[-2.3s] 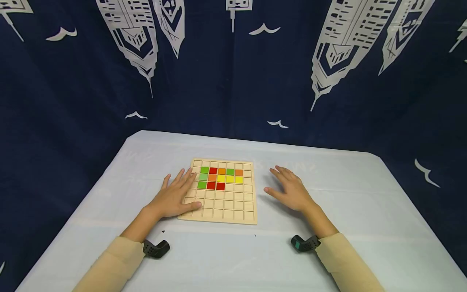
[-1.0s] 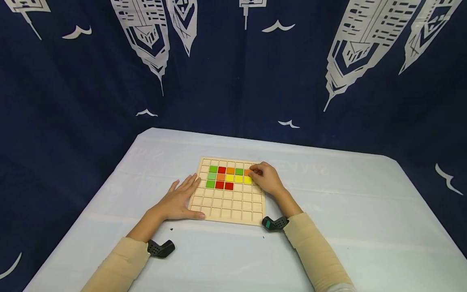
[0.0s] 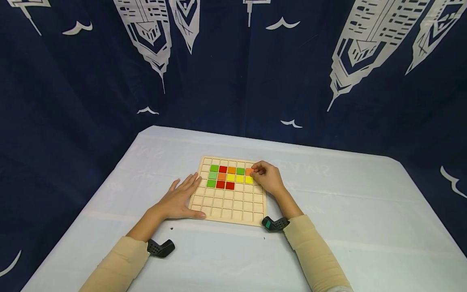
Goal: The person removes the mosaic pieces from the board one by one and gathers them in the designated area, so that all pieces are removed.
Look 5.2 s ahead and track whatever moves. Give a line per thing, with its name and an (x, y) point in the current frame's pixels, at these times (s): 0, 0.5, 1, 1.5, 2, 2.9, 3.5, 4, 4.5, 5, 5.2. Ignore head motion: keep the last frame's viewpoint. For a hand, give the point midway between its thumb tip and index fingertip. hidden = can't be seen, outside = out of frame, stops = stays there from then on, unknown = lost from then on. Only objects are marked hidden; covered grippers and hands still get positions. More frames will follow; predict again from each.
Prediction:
light orange square tile: (250, 172) (249, 172) (256, 171) (266, 171) (270, 173) stops
right hand: (257, 171) (258, 170) (265, 168) (274, 169) (278, 171) (277, 172) (274, 168) (258, 167) (251, 168) stops

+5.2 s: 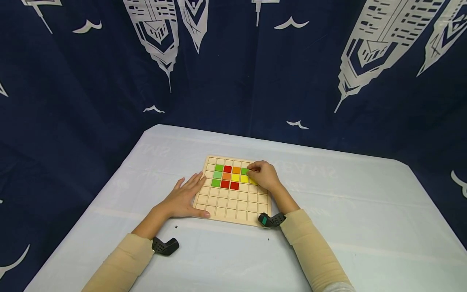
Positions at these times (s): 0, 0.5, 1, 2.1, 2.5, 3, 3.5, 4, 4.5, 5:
green square tile: (245, 171) (245, 171) (248, 169) (272, 172) (281, 173) stops
right hand: (253, 171) (254, 169) (257, 166) (282, 170) (291, 171) (293, 174) (291, 173) (290, 171) (274, 169) (255, 166)

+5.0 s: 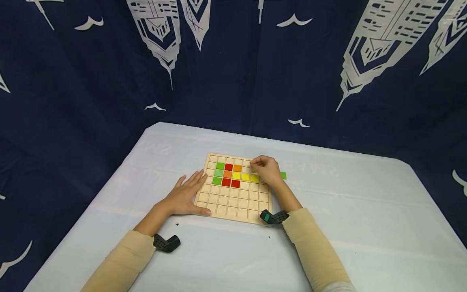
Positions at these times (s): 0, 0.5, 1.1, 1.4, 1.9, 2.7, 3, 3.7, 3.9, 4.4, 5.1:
orange square tile: (237, 168) (237, 168) (237, 169) (237, 168) (237, 168) (237, 168) (241, 166) (257, 168) (262, 169) (276, 170) (291, 172)
right hand: (256, 164) (248, 165) (245, 168) (245, 167) (244, 169) (246, 166) (249, 164) (265, 167) (270, 167) (285, 167) (300, 169)

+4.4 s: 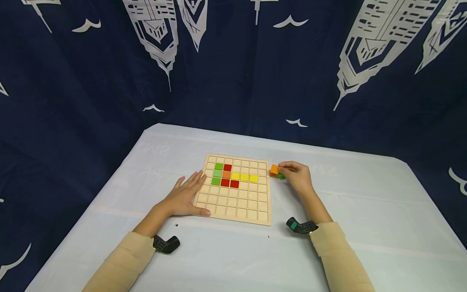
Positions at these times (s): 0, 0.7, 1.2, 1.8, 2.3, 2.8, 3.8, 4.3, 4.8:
orange square tile: (274, 170) (290, 171) (289, 174) stops
right hand: (284, 167) (299, 168) (299, 171) (297, 172) (295, 168) (280, 164) (256, 162) (244, 161) (237, 164)

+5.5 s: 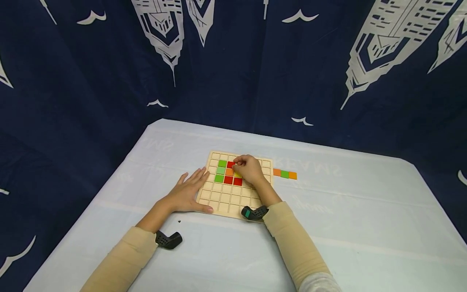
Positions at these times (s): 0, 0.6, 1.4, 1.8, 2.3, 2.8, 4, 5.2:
red square tile: (231, 165) (230, 165) (237, 164) (244, 167) (253, 169) (262, 170) (280, 175) (304, 177)
right hand: (238, 165) (239, 165) (245, 162) (252, 165) (262, 166) (271, 169) (291, 173) (313, 175)

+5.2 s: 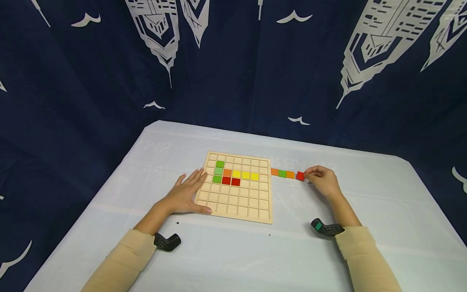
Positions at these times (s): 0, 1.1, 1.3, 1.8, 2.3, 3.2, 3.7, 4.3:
right hand: (310, 174) (305, 169) (300, 167) (283, 164) (265, 163) (247, 163) (237, 161) (229, 162)

